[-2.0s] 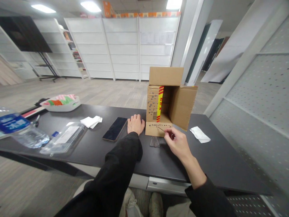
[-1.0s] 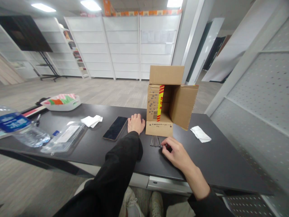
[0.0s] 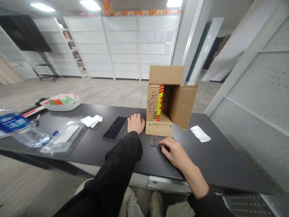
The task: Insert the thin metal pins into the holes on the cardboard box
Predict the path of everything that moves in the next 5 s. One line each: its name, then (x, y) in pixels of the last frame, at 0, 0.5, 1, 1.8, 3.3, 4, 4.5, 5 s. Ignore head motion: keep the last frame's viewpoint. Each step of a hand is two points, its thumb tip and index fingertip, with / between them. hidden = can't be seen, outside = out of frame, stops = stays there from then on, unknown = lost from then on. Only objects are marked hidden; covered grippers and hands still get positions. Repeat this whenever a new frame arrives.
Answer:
left hand: (143, 120)/(141, 119) (143, 120)/(141, 119) (143, 120)/(141, 119) (143, 119)/(141, 119) (143, 119)/(141, 118) (143, 119)/(142, 118) (141, 119)/(142, 119) (142, 129)/(143, 129)
right hand: (163, 146)/(159, 146) (161, 147)/(158, 146) (161, 146)/(158, 147) (156, 147)/(154, 143) (150, 148)/(147, 141) (151, 147)/(149, 139) stops

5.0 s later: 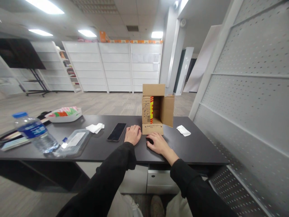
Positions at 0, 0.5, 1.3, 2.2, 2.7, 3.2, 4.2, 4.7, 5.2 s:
thin metal pin: hidden hidden hidden (148, 135) (148, 123) stops
left hand: (139, 130)/(140, 130) (140, 131)/(141, 131) (140, 130)/(140, 131) (140, 130)/(141, 130) (140, 130)/(141, 130) (143, 120)/(144, 119) (140, 115)/(140, 116) stops
right hand: (148, 142)/(146, 139) (148, 142)/(146, 139) (148, 142)/(145, 139) (148, 133)/(146, 135) (150, 121)/(147, 122) (150, 122)/(147, 123) (149, 123)/(146, 124) stops

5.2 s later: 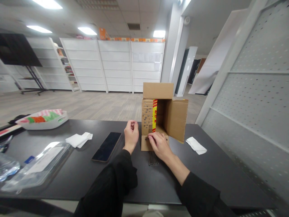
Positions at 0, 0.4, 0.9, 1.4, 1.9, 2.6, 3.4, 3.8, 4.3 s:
thin metal pin: hidden hidden hidden (149, 159) (149, 159) (148, 159) (150, 150) (152, 136) (152, 136)
right hand: (150, 137)/(147, 138) (149, 138)/(148, 139) (149, 139)/(148, 140) (154, 143)/(152, 143) (151, 166)/(148, 158) (150, 164)/(148, 159) (152, 148)/(149, 151) (155, 135)/(151, 136) (154, 135)/(151, 136)

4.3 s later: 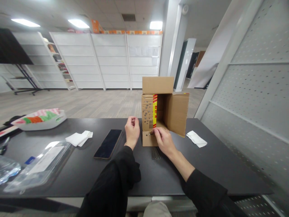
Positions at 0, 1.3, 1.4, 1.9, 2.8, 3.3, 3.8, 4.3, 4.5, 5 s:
right hand: (155, 130)/(152, 132) (152, 133)/(149, 134) (152, 133)/(150, 134) (151, 134)/(149, 135) (151, 135)/(149, 136) (151, 135)/(150, 136) (152, 136)/(151, 137) (152, 151)/(150, 147) (151, 159)/(149, 148) (151, 162)/(150, 149)

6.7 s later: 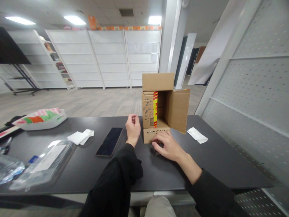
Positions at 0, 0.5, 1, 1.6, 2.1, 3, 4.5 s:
thin metal pin: (153, 143) (155, 134) (155, 131) stops
thin metal pin: hidden (154, 150) (154, 150) (154, 150) (154, 150) hidden (146, 151)
right hand: (154, 143)/(154, 144) (156, 135)/(155, 136) (157, 131)/(155, 132) (154, 131)/(153, 132) (157, 133)/(154, 133) (154, 149)/(150, 144) (146, 157)/(147, 150)

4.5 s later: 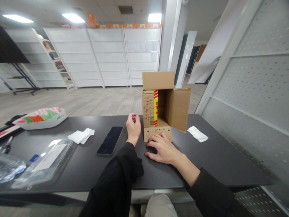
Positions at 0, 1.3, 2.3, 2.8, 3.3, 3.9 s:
thin metal pin: (147, 149) (155, 130) stops
right hand: (146, 155)/(147, 148) (157, 132)/(154, 132) (156, 130)/(154, 130) (156, 132)/(155, 133) (159, 144)/(153, 143) (155, 146)/(153, 145)

